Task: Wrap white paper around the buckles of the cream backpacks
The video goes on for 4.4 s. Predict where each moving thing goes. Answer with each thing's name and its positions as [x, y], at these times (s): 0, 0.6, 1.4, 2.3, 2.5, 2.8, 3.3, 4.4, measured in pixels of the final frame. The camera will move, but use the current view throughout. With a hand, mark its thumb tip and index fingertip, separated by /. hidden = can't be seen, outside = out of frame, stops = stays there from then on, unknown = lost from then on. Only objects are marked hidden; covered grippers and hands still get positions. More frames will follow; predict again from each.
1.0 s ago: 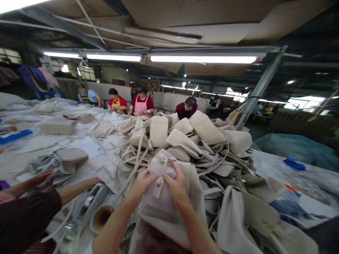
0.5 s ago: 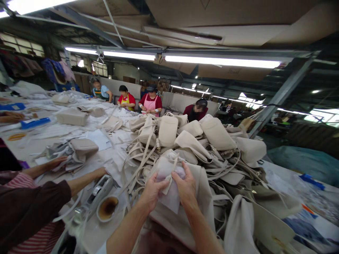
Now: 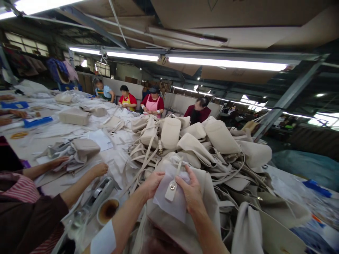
white wrapping paper: [172, 190] [175, 184] [182, 179] [187, 178] [188, 178] [182, 180] [179, 180] [174, 174]
left hand: [173, 176]/[171, 177] [181, 171]/[178, 176] [186, 166]/[182, 168] unknown
right hand: [177, 176]/[185, 165] [180, 171]/[189, 162] [182, 176]/[196, 168] unknown

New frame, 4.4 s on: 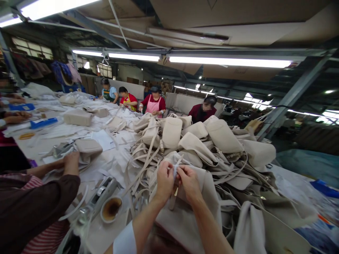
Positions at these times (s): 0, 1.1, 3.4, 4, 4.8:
cream backpack: [186, 208] [194, 206] [196, 213] [191, 213] [192, 216]
white wrapping paper: [175, 173] [185, 179] [180, 175] [175, 176] [175, 178]
left hand: [172, 169]/[174, 170] [180, 171]/[182, 168] [181, 172]/[181, 176] [174, 178]/[176, 173] [172, 176]/[174, 175]
right hand: [176, 167]/[175, 170] [192, 188]/[189, 185] unknown

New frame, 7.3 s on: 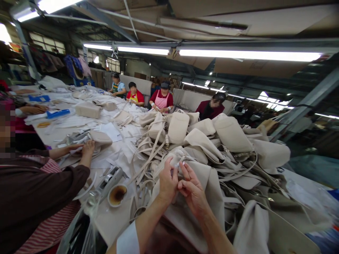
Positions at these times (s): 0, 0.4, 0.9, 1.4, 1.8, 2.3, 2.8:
white wrapping paper: [176, 169] [176, 177] [165, 177] [174, 171] [167, 190] [166, 187] [173, 177]
left hand: [175, 168]/[174, 159] [176, 166]/[176, 166] [173, 163]/[171, 162] [175, 168]/[176, 169] [177, 175]/[172, 171] [175, 171]/[169, 169] [172, 172]/[174, 169]
right hand: [182, 182]/[184, 164] [180, 184]/[182, 167] [173, 199]/[167, 188] [175, 166]/[175, 170] [178, 172]/[176, 170] [185, 161]/[174, 168] [180, 164]/[179, 172]

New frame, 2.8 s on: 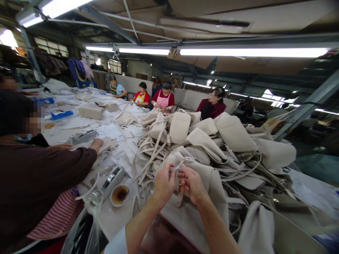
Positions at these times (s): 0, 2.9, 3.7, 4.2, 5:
cream backpack: [258, 229] [258, 229] [258, 229] outside [247, 240]
right hand: [182, 163]/[180, 172] [194, 126]/[195, 125] [219, 192]/[211, 180] [259, 223]/[258, 204] [216, 207]/[206, 196]

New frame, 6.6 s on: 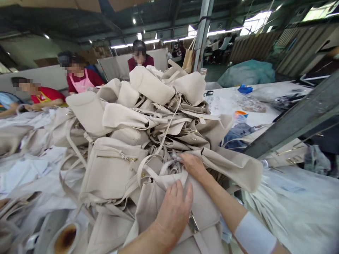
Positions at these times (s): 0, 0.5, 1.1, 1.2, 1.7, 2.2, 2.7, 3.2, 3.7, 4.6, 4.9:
cream backpack: [177, 215] [179, 207] [177, 214] [179, 215] [186, 217] [187, 219] [188, 223] [190, 223] [189, 226] [189, 225] [189, 229]
left hand: [184, 201]/[190, 185] [174, 171]/[170, 176] [159, 178]/[160, 182] [158, 189]/[161, 193] [174, 175]/[169, 178] [167, 181]/[165, 185] [169, 172]/[167, 176] [173, 171]/[176, 173] [172, 168]/[176, 167] [169, 167]/[173, 169] [168, 162]/[172, 164]
right hand: [181, 161]/[180, 160] [181, 162]/[171, 160] [177, 174]/[175, 182] [175, 173]/[175, 181] [179, 174]/[187, 184] [172, 168]/[173, 171] [179, 172]/[181, 173] [180, 172]/[180, 173] [181, 171]/[180, 172] [181, 171]/[181, 173] [173, 170]/[176, 170]

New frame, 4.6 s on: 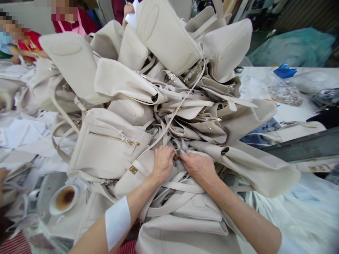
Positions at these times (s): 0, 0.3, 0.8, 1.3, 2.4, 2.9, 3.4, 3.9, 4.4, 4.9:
cream backpack: [185, 219] [185, 222] [183, 217] [186, 221] [184, 221] [173, 158] [178, 192] [171, 224] [168, 253] outside
left hand: [172, 153]/[175, 156] [171, 147]/[175, 151] [170, 148]/[176, 152] [174, 162]/[174, 148] [171, 158]/[175, 154] unknown
right hand: [185, 160]/[184, 161] [176, 157]/[179, 157] [175, 161]/[175, 156] [180, 157]/[179, 160] [175, 152]/[172, 155] [172, 148]/[170, 149] [169, 146]/[166, 152] unknown

